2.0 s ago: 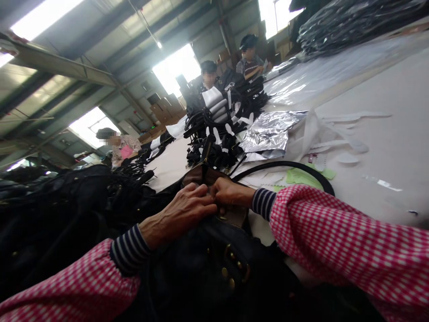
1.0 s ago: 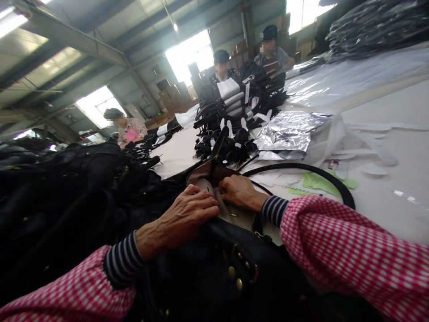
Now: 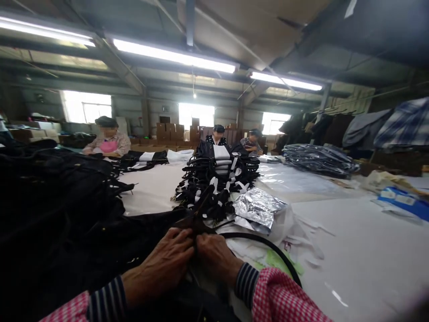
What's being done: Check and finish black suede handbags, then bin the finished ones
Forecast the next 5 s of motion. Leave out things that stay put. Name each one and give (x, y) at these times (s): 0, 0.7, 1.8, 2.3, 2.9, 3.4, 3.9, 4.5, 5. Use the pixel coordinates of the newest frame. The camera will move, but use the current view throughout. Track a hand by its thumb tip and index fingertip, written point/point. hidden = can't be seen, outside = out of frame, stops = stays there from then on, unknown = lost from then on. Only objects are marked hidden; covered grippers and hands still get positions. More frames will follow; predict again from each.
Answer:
black suede handbag: (188, 300) (180, 305) outside (179, 312) (184, 306) (183, 295) (194, 283) (191, 292) (188, 279)
left hand: (190, 257)/(196, 253) (191, 241)/(191, 244) (193, 238)/(192, 240) (193, 239)/(191, 240) (193, 239)/(191, 241) (192, 239)/(191, 243) stops
right hand: (202, 248)/(200, 248) (203, 240)/(197, 241) (227, 290)/(230, 275) (306, 244)/(303, 246) (289, 216)/(290, 210) (256, 211)/(264, 197) (255, 209)/(266, 199) (270, 200)/(275, 195) (291, 225)/(290, 216)

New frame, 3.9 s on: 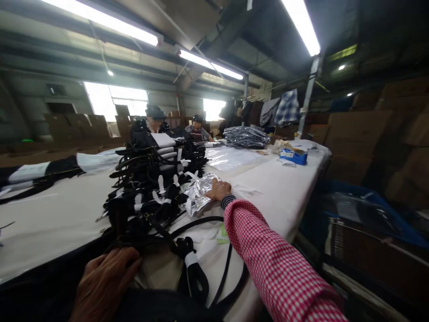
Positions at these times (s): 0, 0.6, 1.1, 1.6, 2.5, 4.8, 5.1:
black suede handbag: (151, 304) (148, 317) (142, 306) (152, 312) outside outside outside
silver foil pouch: (202, 191) (205, 189) (206, 190) (206, 190) (206, 190) (209, 184) (207, 184)
thin white wrapping sheet: hidden (227, 203) (230, 197) (226, 197) (217, 205) stops
right hand: (206, 194)/(215, 182) (217, 182)/(221, 176) (236, 196)/(234, 189) (228, 187)/(228, 183) (232, 204)/(229, 195) (216, 192)/(216, 184) (214, 189)/(215, 187)

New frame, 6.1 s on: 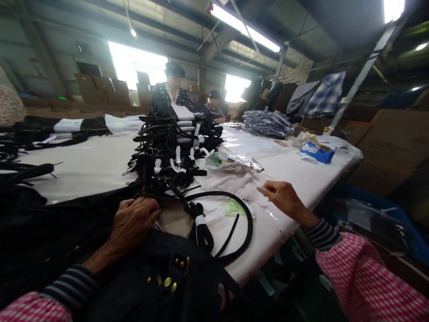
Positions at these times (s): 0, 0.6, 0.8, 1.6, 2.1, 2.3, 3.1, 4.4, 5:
black suede handbag: (154, 273) (158, 279) (160, 280) (159, 289) (158, 292) (160, 292) (162, 292) (150, 290) (151, 293)
right hand: (257, 187)/(262, 194) (250, 198)/(255, 206) (252, 202)/(257, 211) (245, 236)/(247, 242) (241, 242)/(249, 247) (239, 220)/(248, 228) (240, 205)/(234, 204) (175, 215)/(175, 222) (177, 219)/(177, 226)

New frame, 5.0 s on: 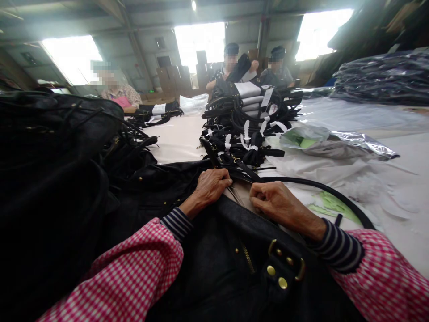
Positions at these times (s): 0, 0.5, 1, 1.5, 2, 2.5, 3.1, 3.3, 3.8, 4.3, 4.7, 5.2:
black suede handbag: (235, 259) (236, 258) (235, 255) (245, 245) (239, 240) (237, 244) (242, 244) (243, 246) (246, 254) stops
coiled black strap with white band: hidden hidden hidden hidden hidden (254, 153) (289, 150) (292, 177) (278, 180) (273, 189) (263, 200) (253, 210)
left hand: (229, 180)/(228, 186) (232, 182)/(231, 186) (232, 184)/(235, 181) (244, 179)/(241, 177) (242, 185)/(241, 190) (240, 184)/(241, 187) (238, 183)/(240, 185) (239, 185)/(240, 186) (239, 184)/(241, 186) (237, 183)/(240, 185) (238, 184)/(241, 185) (239, 189)/(242, 189)
right hand: (257, 200)/(258, 206) (252, 197)/(253, 203) (248, 194)/(244, 195) (240, 184)/(241, 188) (239, 184)/(241, 187) (263, 151)/(250, 149) (273, 141)/(270, 126) (276, 158)/(263, 132) (261, 162)/(263, 142) (261, 166)/(272, 145) (253, 177)/(263, 162) (256, 173)/(261, 183)

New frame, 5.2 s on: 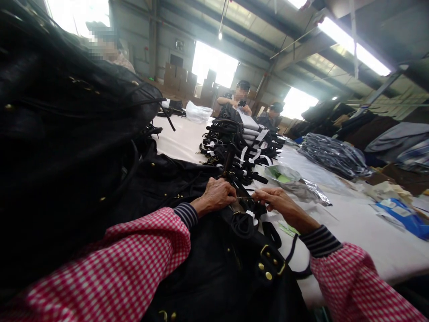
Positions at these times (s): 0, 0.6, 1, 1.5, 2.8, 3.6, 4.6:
left hand: (233, 199)/(235, 201) (235, 199)/(235, 201) (236, 194)/(236, 197) (237, 192)/(235, 193) (239, 188)/(236, 191) (235, 189)/(235, 191) (232, 194)/(242, 200)
right hand: (255, 190)/(253, 200) (254, 199)/(256, 204) (246, 182)/(248, 185) (243, 187)/(241, 191) (241, 186)/(238, 191) (238, 186)/(237, 194) (272, 193)/(267, 189)

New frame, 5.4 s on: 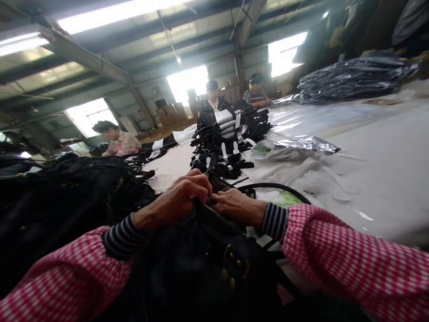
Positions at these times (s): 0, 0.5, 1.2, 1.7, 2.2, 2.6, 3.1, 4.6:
black suede handbag: (204, 264) (201, 255) (202, 258) (204, 259) (201, 258) (206, 259) (223, 245) (222, 230)
left hand: (192, 202)/(198, 210) (198, 195)/(199, 203) (194, 201)/(197, 209) (192, 203)/(197, 212) (189, 205)/(194, 213) (198, 201)/(205, 211) (229, 211)/(235, 193) (209, 161)/(207, 167)
right hand: (219, 206)/(217, 210) (224, 221)/(208, 218) (234, 234)/(213, 220) (228, 226)/(214, 225) (227, 217)/(224, 219) (217, 226)/(214, 222) (237, 209)/(241, 213) (218, 169)/(217, 169)

